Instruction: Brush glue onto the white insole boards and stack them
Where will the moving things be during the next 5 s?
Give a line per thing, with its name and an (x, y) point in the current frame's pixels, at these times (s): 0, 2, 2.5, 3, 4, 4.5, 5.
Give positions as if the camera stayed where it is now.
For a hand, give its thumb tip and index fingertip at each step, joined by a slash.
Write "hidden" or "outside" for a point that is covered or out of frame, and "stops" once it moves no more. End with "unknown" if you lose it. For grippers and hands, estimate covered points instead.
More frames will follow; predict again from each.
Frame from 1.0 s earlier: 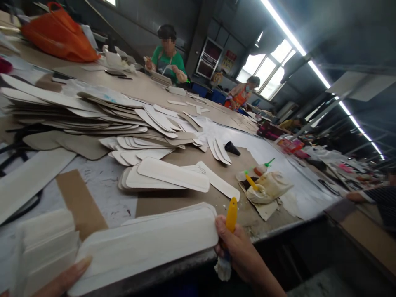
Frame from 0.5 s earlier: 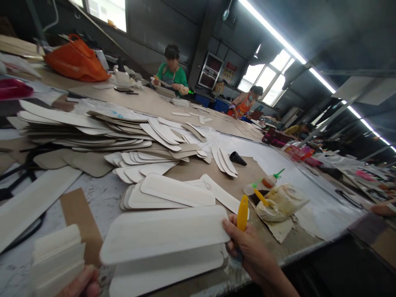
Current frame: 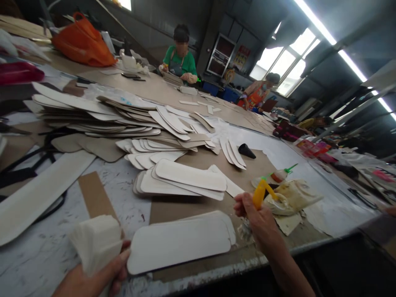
yellow-handled glue brush: (256, 204) (207, 259) (239, 242) (202, 270) (165, 266) (171, 271) (234, 246)
bundle of thin white strips: (98, 245) hidden hidden hidden outside outside (105, 291)
right hand: (243, 193)/(235, 202) (193, 257)/(189, 256) (225, 234)/(221, 233) (189, 263)/(182, 265) (128, 290)/(148, 286) (144, 280)/(147, 285) (211, 246)/(216, 258)

